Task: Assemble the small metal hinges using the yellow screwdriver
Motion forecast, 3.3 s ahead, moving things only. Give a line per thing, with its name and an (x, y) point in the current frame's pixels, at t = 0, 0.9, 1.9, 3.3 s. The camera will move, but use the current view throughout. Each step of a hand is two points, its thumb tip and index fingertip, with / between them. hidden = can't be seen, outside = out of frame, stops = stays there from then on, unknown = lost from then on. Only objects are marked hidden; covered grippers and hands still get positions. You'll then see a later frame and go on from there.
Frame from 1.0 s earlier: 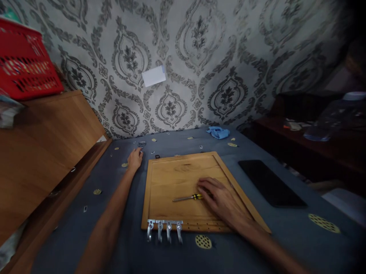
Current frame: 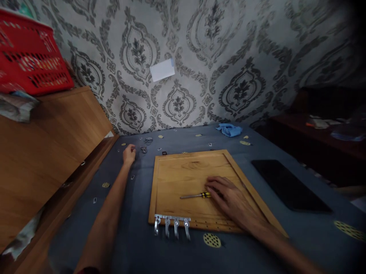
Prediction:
small silver metal hinge: hidden (139, 150) (136, 151) (167, 180)
left hand: (139, 148)/(136, 146) (141, 153)/(139, 150) (138, 151)/(136, 150) (165, 177)/(161, 174)

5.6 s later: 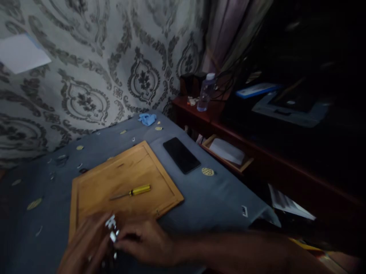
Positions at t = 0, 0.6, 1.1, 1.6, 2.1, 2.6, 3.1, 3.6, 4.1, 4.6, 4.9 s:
small silver metal hinge: (113, 228) (137, 236) (126, 245) (122, 244) stops
left hand: (101, 238)/(108, 212) (78, 238)/(88, 227) (79, 246)/(88, 232) (119, 265)/(112, 227) (126, 257)/(119, 220) (125, 255)/(118, 222) stops
right hand: (110, 248)/(114, 248) (140, 250)/(143, 259) (129, 261)/(132, 271) (124, 255)/(125, 267) (125, 252)/(126, 264) (124, 252)/(124, 266) (123, 253)/(123, 266) (129, 247)/(118, 245) (131, 248)/(122, 247) (129, 251)/(123, 248) (129, 253)/(124, 247)

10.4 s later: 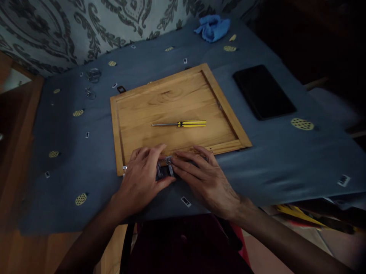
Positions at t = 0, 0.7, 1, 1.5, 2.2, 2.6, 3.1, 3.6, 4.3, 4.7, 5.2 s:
left hand: (168, 172)/(167, 147) (168, 172)/(168, 148) (167, 172)/(167, 148) (169, 174)/(166, 145) (167, 173)/(164, 144) (167, 176)/(162, 145) (114, 156)/(110, 143) (96, 155)/(96, 149) (95, 153)/(94, 149) (91, 140)/(93, 140) (91, 101)/(84, 98)
right hand: (180, 174)/(170, 169) (180, 175)/(169, 170) (179, 176)/(169, 171) (180, 173)/(169, 172) (180, 173)/(170, 171) (180, 174)/(169, 171) (183, 170)/(168, 169) (185, 168)/(168, 168) (182, 170)/(167, 169) (175, 170)/(168, 168) (174, 171)/(168, 170)

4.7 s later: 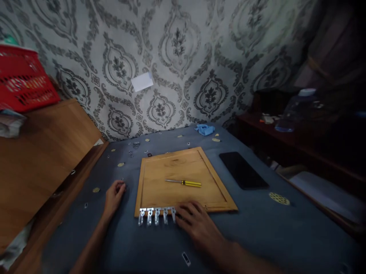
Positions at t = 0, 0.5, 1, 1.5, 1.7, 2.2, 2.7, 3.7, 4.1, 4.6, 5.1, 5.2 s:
left hand: (125, 182)/(125, 183) (131, 158)/(127, 155) (131, 158)/(128, 155) (129, 156)/(126, 154) (129, 157)/(127, 154) (129, 161)/(127, 157) (127, 164)/(126, 162) (168, 202)/(168, 204) (169, 203)/(169, 204) stops

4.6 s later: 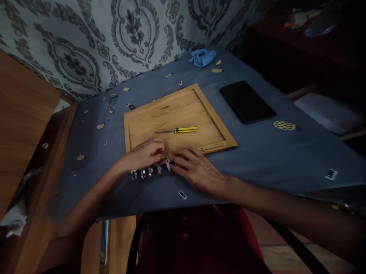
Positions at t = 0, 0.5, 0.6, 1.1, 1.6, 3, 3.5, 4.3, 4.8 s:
yellow screwdriver: (176, 130) (176, 130) (176, 130) (176, 130) (176, 130) (176, 130) (178, 127) (181, 124) (159, 143)
left hand: (164, 154)/(162, 157) (165, 155)/(162, 157) (165, 155)/(162, 157) (166, 155)/(164, 157) (162, 153)/(163, 151) (169, 171)/(159, 144) (165, 167)/(159, 147) (171, 172)/(163, 147) (173, 173)/(163, 148)
right hand: (176, 170)/(168, 168) (175, 171)/(169, 167) (175, 171)/(169, 167) (175, 171)/(169, 168) (176, 170)/(167, 168) (183, 157)/(170, 154) (189, 132)/(180, 127) (178, 117)/(191, 127) (159, 133)/(166, 142)

